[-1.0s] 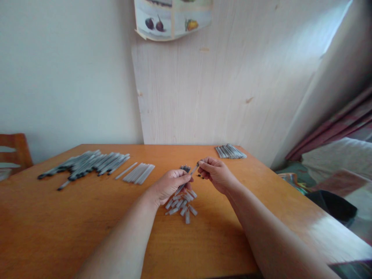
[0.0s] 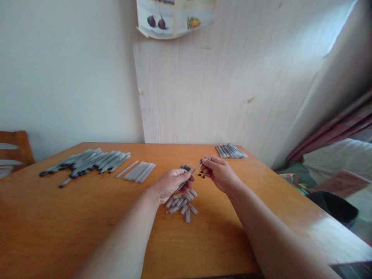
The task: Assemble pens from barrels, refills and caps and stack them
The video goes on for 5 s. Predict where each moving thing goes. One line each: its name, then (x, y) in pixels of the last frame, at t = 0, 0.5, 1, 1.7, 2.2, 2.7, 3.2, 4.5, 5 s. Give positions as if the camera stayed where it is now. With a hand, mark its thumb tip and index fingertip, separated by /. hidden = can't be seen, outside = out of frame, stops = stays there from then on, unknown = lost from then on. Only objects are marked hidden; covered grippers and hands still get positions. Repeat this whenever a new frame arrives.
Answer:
translucent pen barrel: (189, 174) (190, 174) (190, 174) (185, 167) (182, 164) (180, 162) stops
small black end plug: (201, 161) (201, 161) (200, 162) (191, 154) (184, 150) (180, 148) (171, 148) (167, 151) (166, 153)
clear pen cap: hidden hidden hidden hidden hidden (195, 192) (194, 185) (189, 178) (189, 176)
left hand: (193, 174)/(192, 181) (195, 177)/(190, 180) (196, 178)/(190, 181) (189, 170)/(187, 172) (185, 167)/(184, 170) (184, 166)/(183, 169) (180, 163)/(178, 165) (183, 164)/(181, 166) (183, 163)/(181, 166)
right hand: (203, 160)/(205, 165) (202, 160)/(205, 165) (202, 161)/(204, 166) (197, 173)/(199, 176) (196, 192)/(197, 190) (197, 192)/(200, 191) (196, 186)/(197, 186) (188, 178)/(189, 179) (190, 177)/(190, 178)

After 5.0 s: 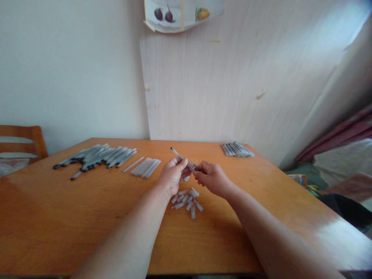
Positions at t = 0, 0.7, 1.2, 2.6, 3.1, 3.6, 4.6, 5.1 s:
translucent pen barrel: (183, 160) (183, 160) (182, 159) (197, 153) (218, 147) (226, 147) (237, 147) hidden
small black end plug: (171, 149) (171, 148) (169, 147) (185, 142) (211, 137) hidden hidden hidden
clear pen cap: (195, 173) (196, 172) (194, 170) (207, 162) (224, 155) hidden hidden hidden
left hand: (189, 159)/(187, 163) (189, 160)/(188, 162) (187, 159)/(185, 161) (172, 154)/(172, 158) (169, 158)/(169, 165) stops
right hand: (195, 174)/(195, 175) (196, 174)/(195, 174) (194, 172)/(194, 173) (206, 163)/(207, 166) (223, 156)/(223, 159) unknown

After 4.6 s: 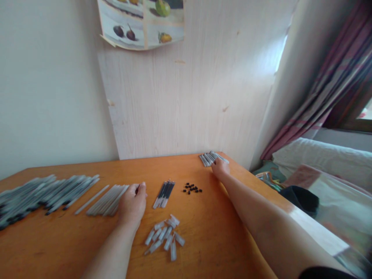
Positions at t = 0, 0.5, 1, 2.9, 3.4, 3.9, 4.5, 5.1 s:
right hand: (214, 164)/(214, 165) (213, 164)/(213, 165) (212, 164)/(213, 165) (229, 162)/(225, 160) (224, 164)/(221, 163) unknown

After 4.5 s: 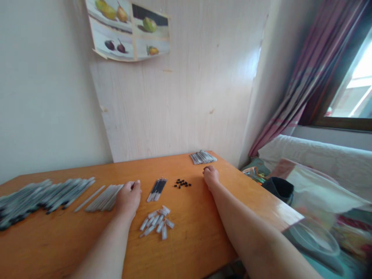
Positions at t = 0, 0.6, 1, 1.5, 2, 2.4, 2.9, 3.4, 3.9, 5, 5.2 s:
translucent pen barrel: hidden hidden hidden hidden hidden hidden hidden (118, 185) (132, 180) (142, 190) (141, 189)
left hand: (139, 182)/(139, 188) (140, 182)/(140, 189) (141, 183)/(141, 189) (124, 184)/(124, 186) (113, 194)/(108, 194) (113, 197)/(109, 198) (114, 197)/(110, 198) (116, 189)/(114, 191) (133, 185)/(136, 180) (148, 194)/(147, 195) (146, 194)/(145, 195)
right hand: (206, 170)/(203, 170) (203, 173)/(200, 172) (202, 173)/(200, 173) (201, 174)/(199, 173) (201, 174)/(198, 173) (201, 174)/(198, 173) (201, 174)/(198, 173) (201, 174)/(198, 173) (198, 173)/(196, 173) (194, 174)/(190, 174) (193, 174)/(190, 174)

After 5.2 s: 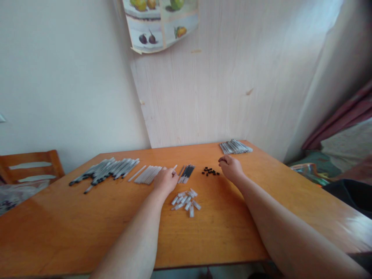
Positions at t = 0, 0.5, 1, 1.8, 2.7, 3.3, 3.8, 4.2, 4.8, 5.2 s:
translucent pen barrel: (172, 170) (171, 171) (171, 167) (187, 164) (177, 162) (176, 165) (186, 171) (190, 176) stops
black ink refill: (180, 174) (178, 172) (180, 167) (199, 171) (218, 154) (216, 156) (217, 154) (215, 156) (211, 159) (210, 160)
left hand: (176, 175)/(175, 176) (174, 177)/(172, 178) (174, 173)/(172, 175) (190, 168)/(193, 170) (183, 172)/(182, 163) (181, 165)/(181, 164) (191, 169)/(193, 167) (197, 175)/(199, 174) (198, 176)/(200, 179) (199, 177)/(201, 180)
right hand: (222, 163)/(219, 162) (222, 163)/(219, 163) (219, 163)/(215, 161) (205, 167)/(202, 164) (213, 155)/(211, 158) (212, 155)/(211, 158) (214, 153)/(214, 157) (211, 155)/(211, 159) (207, 157)/(207, 163) (205, 160)/(205, 165)

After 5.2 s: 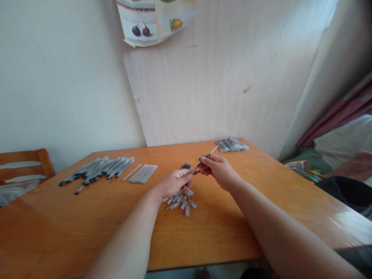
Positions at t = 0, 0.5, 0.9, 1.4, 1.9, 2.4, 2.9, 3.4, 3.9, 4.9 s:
translucent pen barrel: (186, 177) (186, 177) (186, 178) (186, 175) (184, 174) (181, 172) (180, 171) (180, 171) (182, 172) (183, 174)
small black end plug: hidden hidden hidden hidden hidden hidden hidden (205, 172) (199, 171) (195, 162)
left hand: (195, 176)/(197, 179) (194, 175)/(195, 181) (194, 175)/(195, 180) (194, 175)/(197, 176) (190, 171)/(194, 173) (187, 168)/(190, 170) (186, 168)/(187, 170) (186, 168)/(188, 171) (187, 169)/(190, 172) (190, 172)/(195, 172)
right hand: (201, 158)/(202, 163) (201, 158)/(199, 163) (201, 158)/(197, 163) (206, 153)/(201, 157) (199, 169)/(200, 171) (205, 172)/(204, 173) (208, 173)/(203, 171) (207, 176)/(206, 176) (201, 173)/(201, 176) (197, 163)/(196, 167)

